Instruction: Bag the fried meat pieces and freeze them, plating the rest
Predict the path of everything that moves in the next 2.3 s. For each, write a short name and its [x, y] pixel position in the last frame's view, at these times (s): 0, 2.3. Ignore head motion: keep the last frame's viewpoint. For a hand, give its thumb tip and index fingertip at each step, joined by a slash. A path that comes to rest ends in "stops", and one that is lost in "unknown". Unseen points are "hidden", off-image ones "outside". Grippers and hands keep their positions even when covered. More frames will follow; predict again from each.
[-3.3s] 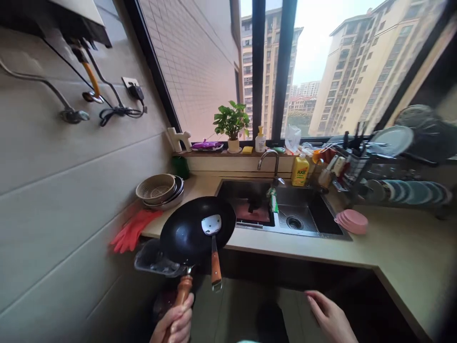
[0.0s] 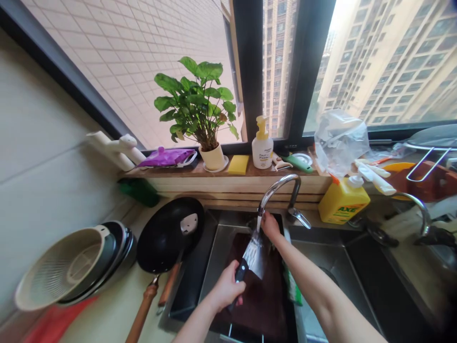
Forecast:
cleaver with black handle: [250, 260] [214, 274]
left hand: [246, 286]/[244, 270] [202, 317]/[200, 308]
right hand: [262, 221]/[260, 216] [245, 236]/[249, 233]

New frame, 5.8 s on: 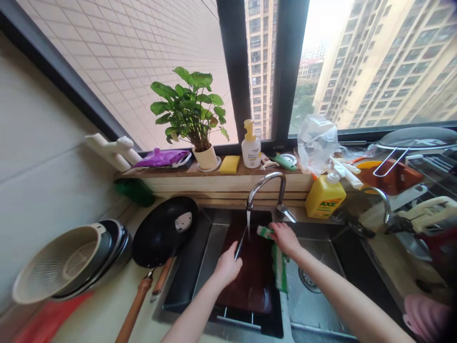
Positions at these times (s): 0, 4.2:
reddish-brown cutting board: [248, 270] [234, 261]
green and white striped sponge: [266, 232] [276, 240]
right hand: [273, 230]/[270, 226] outside

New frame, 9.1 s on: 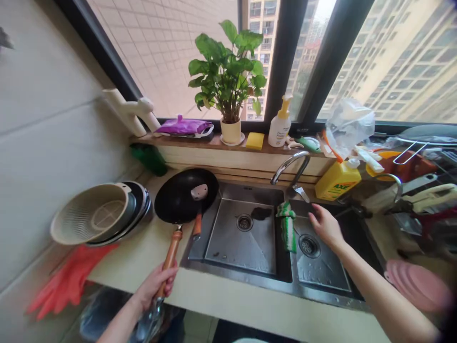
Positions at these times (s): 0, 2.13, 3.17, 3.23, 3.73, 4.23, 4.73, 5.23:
black wok with wooden handle: [185, 195] [246, 219] [246, 220] [247, 221] stops
metal spatula with wooden handle: [199, 210] [272, 227] [256, 248] [265, 247] [263, 227] [268, 242] [266, 229] [261, 231]
left hand: [181, 268]/[177, 269] [201, 266]/[207, 256] [212, 253]/[211, 248] [212, 252]/[212, 247] stops
right hand: [313, 214]/[314, 207] [271, 249]/[272, 249] [267, 267]/[260, 258] [276, 263]/[268, 256] [280, 247]/[272, 238] [298, 266]/[287, 257] [275, 248]/[272, 241] [269, 250]/[266, 240]

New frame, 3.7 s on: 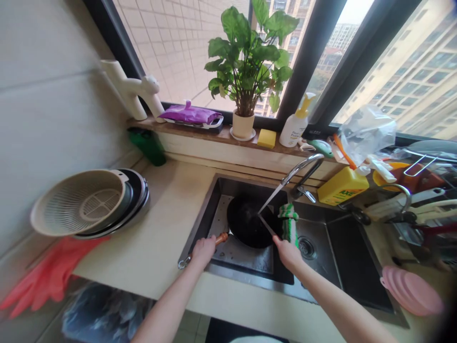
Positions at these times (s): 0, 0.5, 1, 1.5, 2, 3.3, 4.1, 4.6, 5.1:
black wok with wooden handle: [252, 220] [253, 219] [255, 219] [254, 220] [253, 219] [255, 220] [267, 227] [257, 222] [252, 218]
metal spatula with wooden handle: [267, 227] [272, 242] [271, 228] [264, 230] [258, 225] hidden [284, 208] [288, 217] [259, 231]
left hand: [213, 246]/[213, 241] [214, 248]/[213, 242] [212, 245]/[213, 240] [213, 246]/[214, 240] [213, 245]/[214, 240] [213, 244]/[214, 240] [283, 185]/[279, 192] [217, 246]/[213, 241] [214, 253]/[218, 247]
right hand: [282, 247]/[275, 238] [301, 267]/[289, 258] [278, 248]/[275, 241] [271, 249]/[268, 240] [264, 244]/[261, 233] unknown

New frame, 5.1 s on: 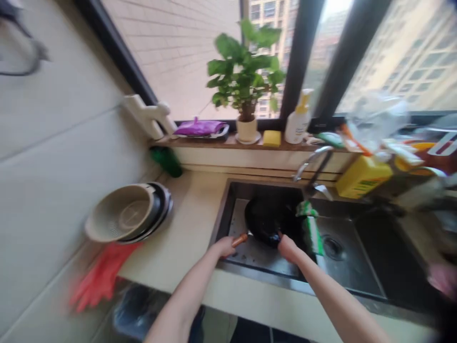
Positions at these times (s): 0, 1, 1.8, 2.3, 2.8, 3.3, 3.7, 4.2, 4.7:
black wok with wooden handle: [270, 219] hidden [248, 228] [252, 234] [246, 232] [238, 233] [237, 232] [237, 236] [236, 236]
metal spatula with wooden handle: [278, 232] [288, 236] [262, 260] [263, 273] [272, 274] [291, 265] [296, 268] [306, 265] [346, 258]
right hand: [280, 247]/[278, 243] [293, 248]/[297, 254] [291, 297]/[291, 299] [289, 311]/[285, 313] [302, 312]/[290, 300] [320, 311]/[310, 294] [326, 316]/[318, 300] [341, 323]/[324, 319] [376, 330]/[371, 326]

